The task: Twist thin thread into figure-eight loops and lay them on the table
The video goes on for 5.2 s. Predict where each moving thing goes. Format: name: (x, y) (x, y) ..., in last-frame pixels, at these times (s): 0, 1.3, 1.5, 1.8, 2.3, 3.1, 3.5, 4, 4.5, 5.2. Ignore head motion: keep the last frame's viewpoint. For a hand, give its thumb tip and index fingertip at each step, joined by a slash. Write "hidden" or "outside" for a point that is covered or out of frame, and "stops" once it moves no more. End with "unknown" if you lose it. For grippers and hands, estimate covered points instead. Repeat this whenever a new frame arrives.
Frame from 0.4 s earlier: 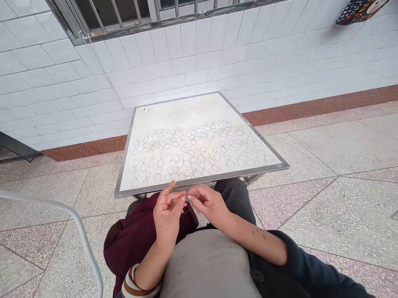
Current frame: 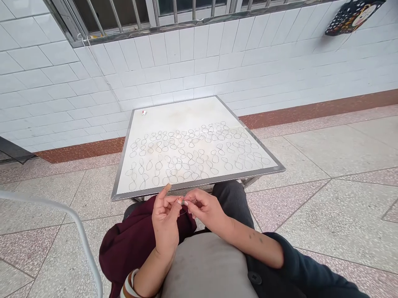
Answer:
thin dark thread: (184, 208) (190, 213) (190, 212) (189, 211) (188, 209) (188, 216) stops
left hand: (178, 199)/(168, 186) (190, 208)/(177, 187) (189, 208)/(177, 188) (188, 209)/(178, 189) (186, 208)/(177, 188) (188, 207)/(181, 190) (184, 205)/(176, 189) (184, 206)/(177, 189) (185, 206)/(178, 189) (187, 207)/(178, 189)
right hand: (186, 203)/(184, 204) (196, 200)/(182, 201) (195, 203)/(184, 206) (194, 204)/(185, 207) (192, 199)/(185, 196) (184, 201)/(183, 207) (188, 201)/(176, 198) (189, 200)/(177, 196) (186, 201)/(177, 201) (186, 203)/(180, 207)

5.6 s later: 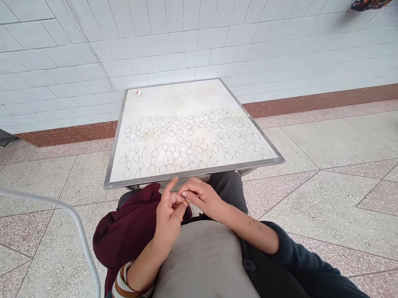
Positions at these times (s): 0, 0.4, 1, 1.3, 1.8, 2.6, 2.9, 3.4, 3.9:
right hand: (184, 192)/(181, 198) (183, 194)/(182, 200) (186, 192)/(184, 194) (187, 191)/(186, 195) (184, 199)/(182, 199) (181, 197)/(184, 201) (184, 195)/(183, 195) (185, 194)/(183, 195) (185, 193)/(181, 190)

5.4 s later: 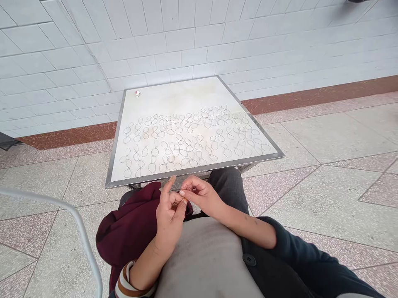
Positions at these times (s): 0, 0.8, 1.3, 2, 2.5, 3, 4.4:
thin dark thread: (185, 202) (177, 197) (178, 199) (177, 197) (178, 194) (178, 195) (176, 197)
left hand: (186, 199)/(173, 179) (171, 191)/(157, 177) (172, 191)/(159, 177) (170, 189)/(157, 177) (166, 190)/(159, 176) (170, 190)/(161, 177) (167, 188)/(158, 179)

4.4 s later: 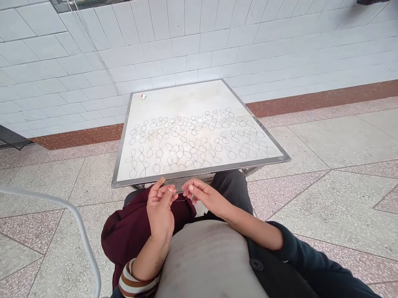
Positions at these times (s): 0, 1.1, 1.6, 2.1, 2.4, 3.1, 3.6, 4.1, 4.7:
left hand: (171, 187)/(163, 179) (180, 189)/(171, 177) (178, 189)/(171, 178) (180, 193)/(170, 178) (181, 193)/(172, 179) (181, 190)/(174, 179) (184, 193)/(177, 178) (185, 194)/(178, 178) (182, 193)/(174, 179)

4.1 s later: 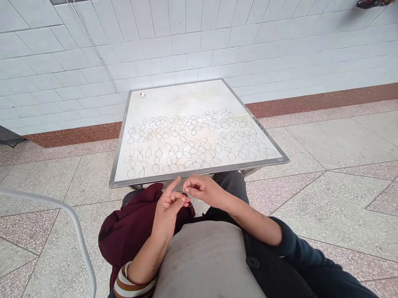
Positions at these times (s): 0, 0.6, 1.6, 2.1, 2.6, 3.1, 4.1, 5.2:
thin dark thread: (187, 197) (185, 198) (186, 199) (184, 203) (183, 203) (184, 204) (188, 204) (190, 208)
left hand: (185, 195)/(178, 179) (182, 194)/(174, 180) (184, 195)/(174, 180) (180, 194)/(172, 181) (176, 192)/(167, 180) (180, 194)/(169, 181) (188, 198)/(175, 180) (191, 201)/(178, 182)
right hand: (189, 190)/(185, 193) (185, 189)/(182, 193) (184, 192)/(186, 186) (183, 198)/(185, 194) (184, 198)/(185, 197) (183, 193)/(184, 193) (183, 190)/(185, 192) (184, 198)/(182, 202)

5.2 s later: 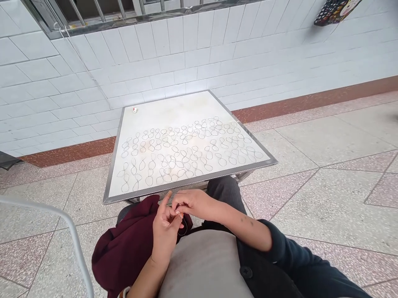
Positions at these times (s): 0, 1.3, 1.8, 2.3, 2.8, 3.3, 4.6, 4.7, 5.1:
thin dark thread: (183, 220) (172, 213) (175, 207) (171, 207) (174, 203) (178, 197) (187, 186) (186, 186) (182, 190)
left hand: (183, 213)/(171, 194) (163, 202)/(154, 190) (167, 201)/(160, 192) (167, 202)/(157, 193) (165, 204)/(157, 194) (166, 202)/(162, 191) (185, 189)/(178, 176) (181, 187)/(178, 176) (174, 191)/(173, 182)
right hand: (177, 210)/(175, 214) (176, 216)/(174, 213) (181, 208)/(176, 208) (180, 211)/(172, 212) (181, 203)/(179, 199) (184, 193)/(183, 194) (191, 183)/(192, 188) (189, 187)/(191, 191) (190, 191)/(188, 189)

